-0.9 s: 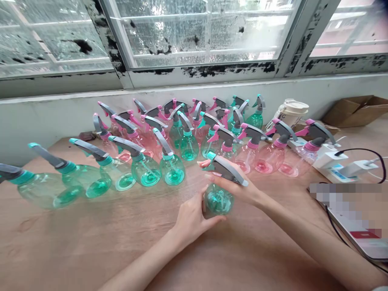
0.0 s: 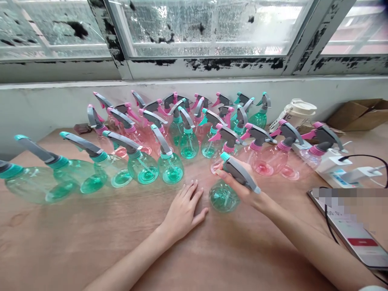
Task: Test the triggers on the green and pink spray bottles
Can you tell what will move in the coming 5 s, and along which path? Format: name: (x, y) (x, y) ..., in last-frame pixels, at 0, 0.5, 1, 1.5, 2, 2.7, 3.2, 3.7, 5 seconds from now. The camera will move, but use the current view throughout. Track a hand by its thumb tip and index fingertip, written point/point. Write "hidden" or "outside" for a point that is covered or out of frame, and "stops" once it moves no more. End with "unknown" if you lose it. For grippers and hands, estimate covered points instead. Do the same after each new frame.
right hand: (217, 173)/(221, 177) (217, 174)/(209, 163) (213, 178)/(211, 170) (214, 179)/(212, 174) (217, 178)/(209, 164) (215, 178)/(211, 168) (217, 178)/(211, 168) (213, 178)/(223, 184) (214, 179)/(212, 174)

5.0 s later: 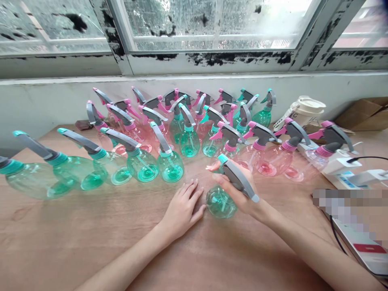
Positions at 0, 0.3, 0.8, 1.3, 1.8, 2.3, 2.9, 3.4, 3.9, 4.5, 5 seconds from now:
green spray bottle: (224, 192) (223, 192) (224, 190) (218, 181) (198, 158) stops
pink spray bottle: (227, 150) (227, 150) (227, 150) (227, 150) (227, 150) (227, 150) (229, 172) (252, 196) (241, 185) (243, 182) (241, 185)
left hand: (203, 206)/(205, 189) (203, 206)/(205, 190) (203, 207)/(203, 191) (216, 235)/(210, 238) (214, 229)/(209, 233) (210, 221)/(213, 206) (211, 218)/(215, 202) (212, 216)/(215, 201) stops
right hand: (214, 180)/(212, 174) (213, 186)/(212, 164) (219, 193)/(226, 175) (213, 195)/(228, 185) (192, 165)/(204, 149) (229, 162)/(239, 152) (221, 175)/(236, 167) (245, 200)/(245, 161) (236, 173)/(221, 156) (230, 167)/(230, 164) (230, 170)/(226, 163)

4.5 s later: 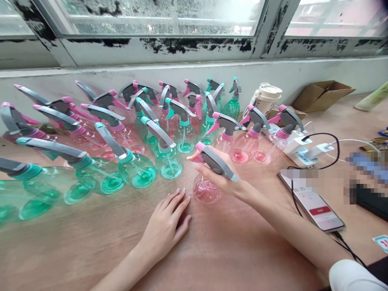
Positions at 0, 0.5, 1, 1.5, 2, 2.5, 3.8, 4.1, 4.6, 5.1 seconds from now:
pink spray bottle: (209, 180) (207, 183) (205, 183) (208, 186) stops
right hand: (195, 166)/(195, 163) (196, 170)/(192, 163) (195, 170)/(190, 163) (197, 172)/(198, 171) (198, 174)/(192, 168) (194, 174)/(204, 177) (196, 177)/(197, 175) (198, 178)/(189, 165) (197, 176)/(193, 169) (196, 184)/(190, 160)

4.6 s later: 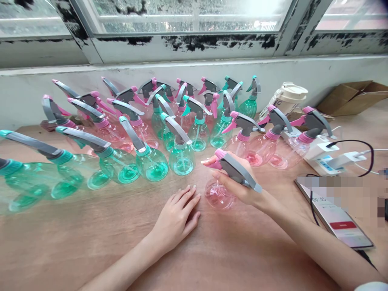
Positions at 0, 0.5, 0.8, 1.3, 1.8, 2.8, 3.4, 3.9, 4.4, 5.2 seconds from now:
pink spray bottle: (222, 186) (221, 186) (220, 186) (217, 169) (206, 150) stops
pink spray bottle: (239, 144) (239, 144) (239, 144) (239, 144) (239, 144) (242, 163) (246, 183) (241, 179) (242, 184) (236, 184)
right hand: (212, 173)/(208, 166) (211, 180)/(205, 156) (206, 187)/(212, 151) (214, 174)/(221, 161) (200, 150)/(211, 142) (235, 165)/(249, 158) (244, 171)/(242, 156) (241, 167)/(235, 146) (238, 179)/(223, 158) (227, 167)/(228, 175)

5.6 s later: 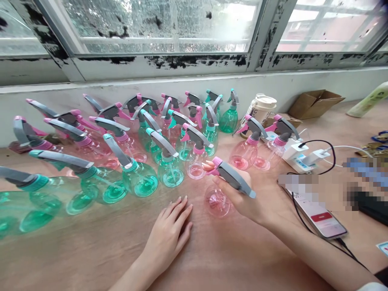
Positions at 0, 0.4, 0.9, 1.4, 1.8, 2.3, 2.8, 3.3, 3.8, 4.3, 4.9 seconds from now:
right hand: (214, 177)/(207, 175) (214, 179)/(206, 172) (210, 186)/(217, 186) (212, 201)/(207, 167) (210, 195)/(207, 168) (208, 185)/(214, 186) (211, 184)/(205, 174) (207, 185)/(217, 184) (209, 185)/(205, 167) (207, 187)/(205, 177) (206, 193)/(204, 178)

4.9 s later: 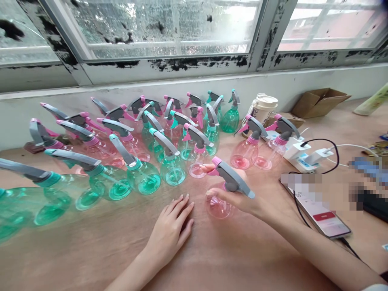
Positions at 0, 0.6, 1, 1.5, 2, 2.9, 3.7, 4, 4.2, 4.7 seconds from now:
pink spray bottle: (222, 194) (226, 198) (230, 163) (224, 152) (227, 149) stops
pink spray bottle: (247, 148) (247, 148) (247, 148) (247, 148) (247, 148) (275, 212) (248, 194) (235, 193) (233, 192) (228, 190)
left hand: (190, 220)/(195, 205) (190, 219)/(195, 206) (190, 218)/(194, 204) (190, 218)/(195, 204) (190, 217)/(195, 203) (191, 217)/(195, 203) (198, 215)/(201, 203) (204, 214)/(207, 200) stops
right hand: (206, 189)/(205, 176) (225, 201)/(228, 187) (227, 163)/(231, 158) (219, 150)/(225, 141) (254, 146)/(263, 141) (267, 215)/(279, 187) (239, 178)/(232, 172) (221, 179)/(223, 176) (216, 181)/(223, 179) (214, 183)/(212, 175)

